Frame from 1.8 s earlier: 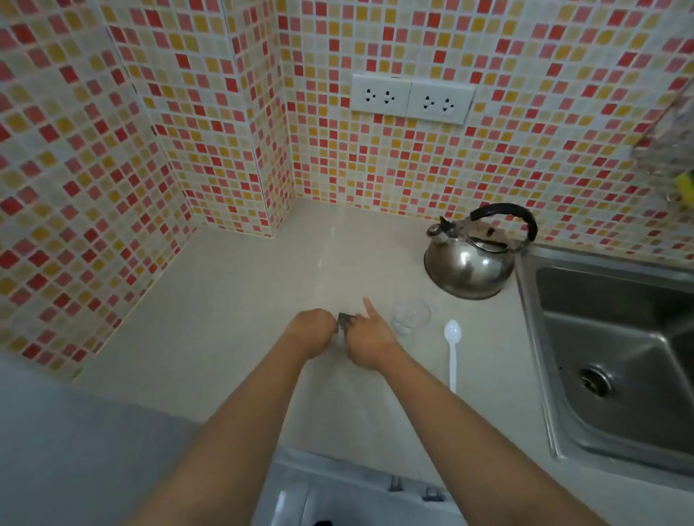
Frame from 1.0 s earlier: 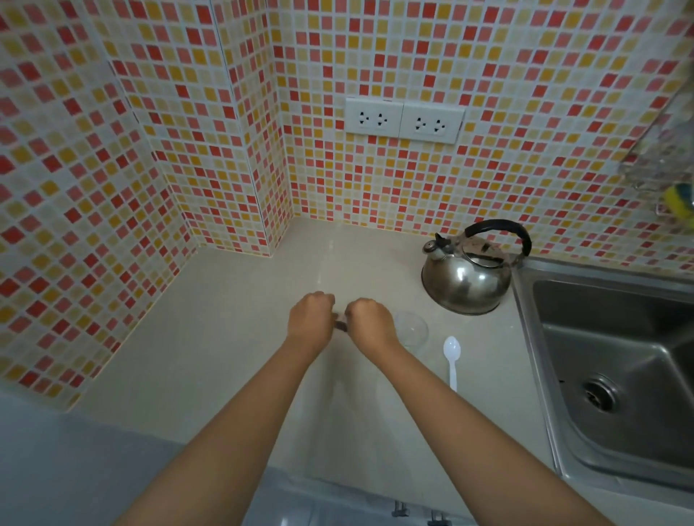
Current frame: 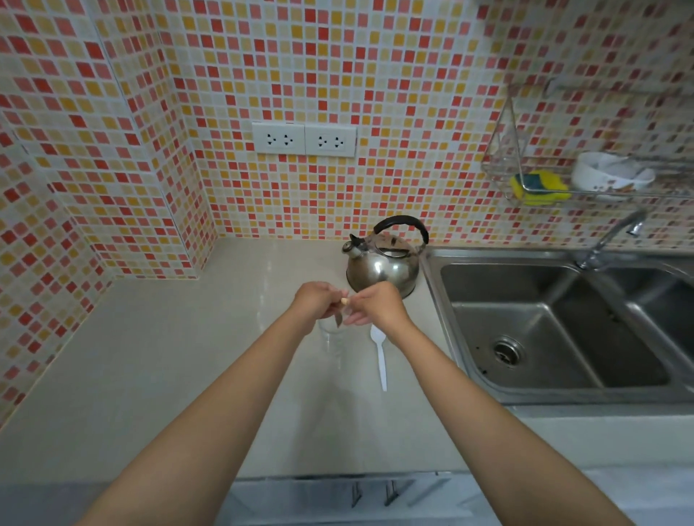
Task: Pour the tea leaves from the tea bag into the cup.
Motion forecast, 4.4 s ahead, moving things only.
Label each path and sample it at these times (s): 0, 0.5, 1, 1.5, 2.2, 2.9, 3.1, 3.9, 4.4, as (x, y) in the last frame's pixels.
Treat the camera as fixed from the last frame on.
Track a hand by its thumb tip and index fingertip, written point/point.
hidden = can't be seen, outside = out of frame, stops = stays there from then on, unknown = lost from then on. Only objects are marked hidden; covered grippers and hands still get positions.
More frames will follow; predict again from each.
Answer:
small clear plastic bag of tea leaves: (340, 312) (346, 311) (344, 315) (345, 305) (343, 297) (327, 291) (323, 295) (319, 295) (326, 300)
white plastic spoon: (381, 356) (381, 356) (381, 356) (381, 356) (381, 356) (381, 356) (381, 356) (386, 280) (362, 298)
left hand: (348, 290)/(343, 300) (352, 291)/(351, 302) (339, 303)/(339, 308) (335, 300)/(341, 301) (353, 307)/(349, 279) (340, 301)/(334, 276) (337, 304)/(330, 279) (333, 305)/(331, 277) (336, 312)/(337, 286)
right hand: (350, 304)/(348, 309) (358, 297)/(350, 306) (355, 307)/(357, 317) (358, 303)/(352, 318) (358, 292)/(357, 301) (371, 293)/(378, 304) (378, 350)/(391, 354) (406, 300)/(395, 290) (374, 307)/(368, 298)

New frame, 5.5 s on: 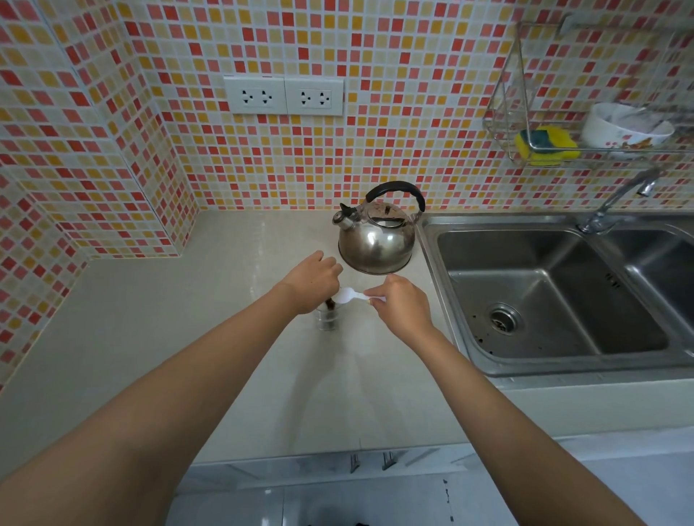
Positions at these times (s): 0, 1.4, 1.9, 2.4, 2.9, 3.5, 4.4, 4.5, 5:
small clear plastic bag of tea leaves: (331, 297) hidden (314, 293) (320, 266) (326, 282) (331, 287) (329, 291) (330, 289) (326, 281)
white plastic spoon: (363, 296) (385, 293) (384, 338) stops
left hand: (314, 284)/(320, 284) (309, 283)/(316, 272) (312, 293)/(313, 279) (337, 275)/(320, 254) (318, 263)/(317, 263) (324, 268)/(327, 270) (325, 274)/(327, 276) (327, 275)/(328, 274) (326, 284)/(320, 279)
right hand: (372, 296)/(364, 288) (397, 304)/(391, 309) (383, 343)/(391, 349) (355, 274)/(349, 294) (346, 266)/(338, 273) (336, 268)/(336, 268) (334, 273)/(331, 274) (336, 272)/(332, 276) (342, 266)/(339, 267)

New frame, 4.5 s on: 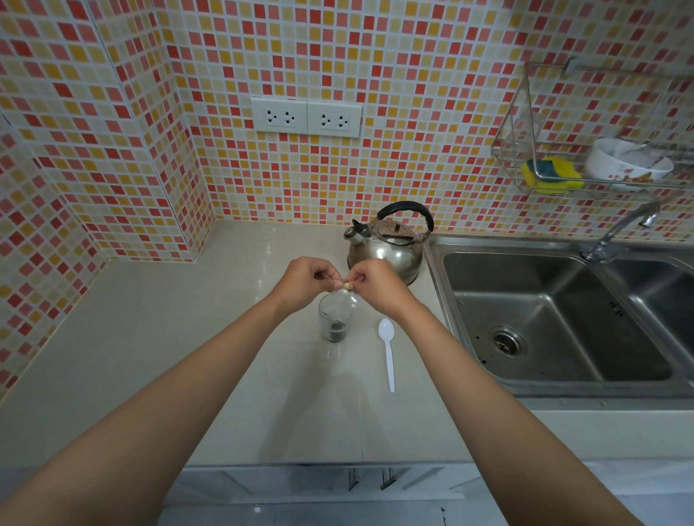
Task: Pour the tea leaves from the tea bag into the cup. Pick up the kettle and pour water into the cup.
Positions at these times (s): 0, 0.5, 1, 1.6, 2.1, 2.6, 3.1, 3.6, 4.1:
small clear plastic bag of tea leaves: (340, 300) (338, 292) (280, 293) (270, 337) (271, 338) (279, 340) stops
left hand: (340, 286)/(341, 285) (338, 294)/(333, 289) (266, 290)/(267, 289) (260, 331)/(260, 328) (257, 330)/(258, 327) (302, 267)/(299, 266) (360, 225)/(358, 211) (353, 224)/(354, 224) (353, 215)/(354, 213)
right hand: (348, 284)/(344, 287) (354, 278)/(351, 279) (305, 289)/(298, 297) (297, 338)/(289, 339) (293, 335)/(289, 336) (321, 282)/(330, 272) (399, 223)/(405, 200) (400, 217)/(389, 207) (399, 204)/(390, 191)

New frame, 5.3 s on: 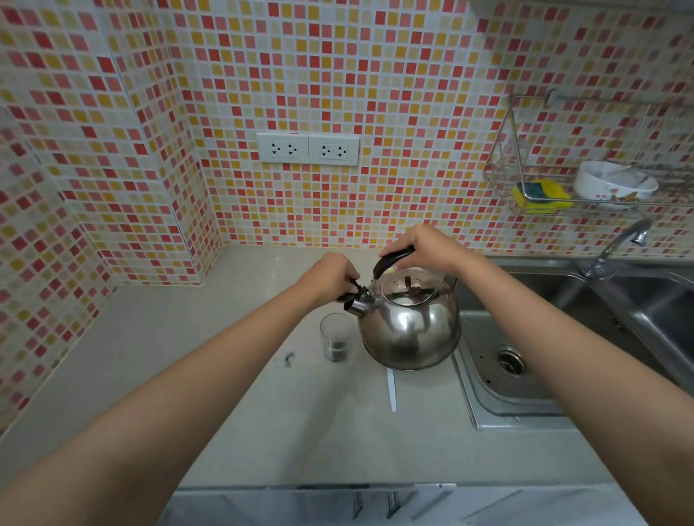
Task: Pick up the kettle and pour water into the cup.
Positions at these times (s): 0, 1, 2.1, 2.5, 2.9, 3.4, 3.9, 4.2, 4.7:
left hand: (352, 286)/(352, 277) (343, 297)/(339, 301) (340, 299)/(340, 297) (342, 298)/(341, 296) (344, 299)/(345, 292) (345, 298)/(346, 291) (347, 297)/(349, 289) (347, 298)/(348, 290) (345, 299)/(346, 296)
right hand: (396, 268)/(380, 252) (380, 279)/(365, 267) (370, 276)/(356, 268) stops

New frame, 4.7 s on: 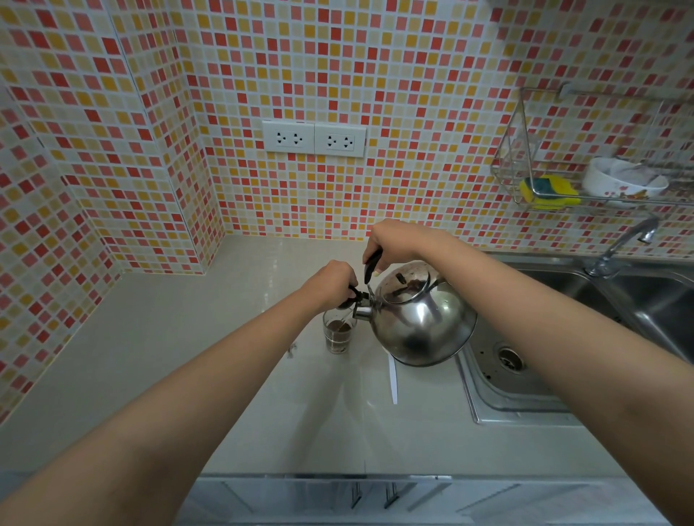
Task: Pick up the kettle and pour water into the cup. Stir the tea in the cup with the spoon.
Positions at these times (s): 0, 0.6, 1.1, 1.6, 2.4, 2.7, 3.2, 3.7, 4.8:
white plastic spoon: (393, 371) (393, 371) (393, 371) (393, 371) (393, 371) (393, 371) (393, 371) (393, 371) (404, 326)
steel kettle with black handle: (422, 313) (420, 314) (418, 311) (411, 283) (386, 272) stops
left hand: (349, 291)/(350, 289) (349, 292)/(351, 286) (350, 287)/(352, 278) (364, 242)/(363, 232) (354, 240)/(353, 234) (354, 243)/(354, 238) (354, 241)/(351, 232) (320, 294)/(317, 282) (336, 346)/(333, 315)
right hand: (378, 268)/(365, 260) (377, 269)/(364, 261) (396, 266)/(385, 259) (417, 227)/(408, 221) (403, 231)/(390, 223) (404, 233)/(391, 231) (404, 236)/(394, 231) (396, 248)/(399, 230) (412, 326)/(409, 324)

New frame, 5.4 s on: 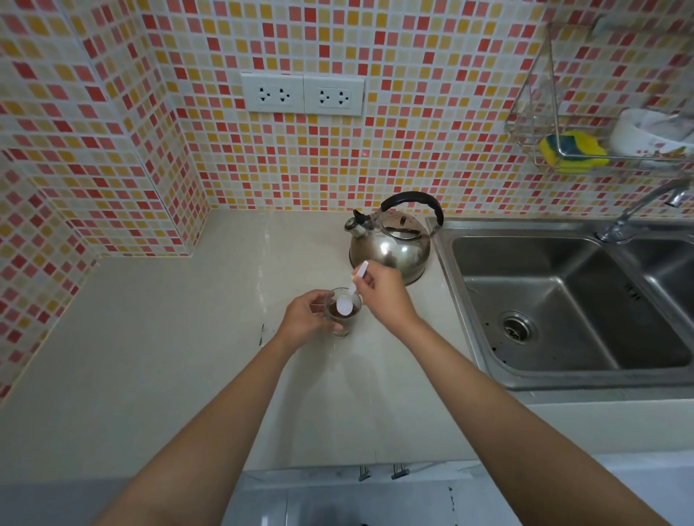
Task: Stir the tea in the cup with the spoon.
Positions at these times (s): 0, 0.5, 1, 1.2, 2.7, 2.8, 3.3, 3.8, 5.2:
white plastic spoon: (354, 286) (353, 295) (355, 299) (347, 297) (352, 297) (359, 296) (349, 299) (355, 298) (345, 298)
right hand: (357, 275)/(358, 282) (355, 283)/(351, 294) (357, 292)/(354, 302) (349, 286)/(346, 299) (354, 288)/(350, 299) (360, 287)/(357, 296) (350, 289)/(348, 295) (355, 288)/(354, 297) (348, 287)/(343, 296)

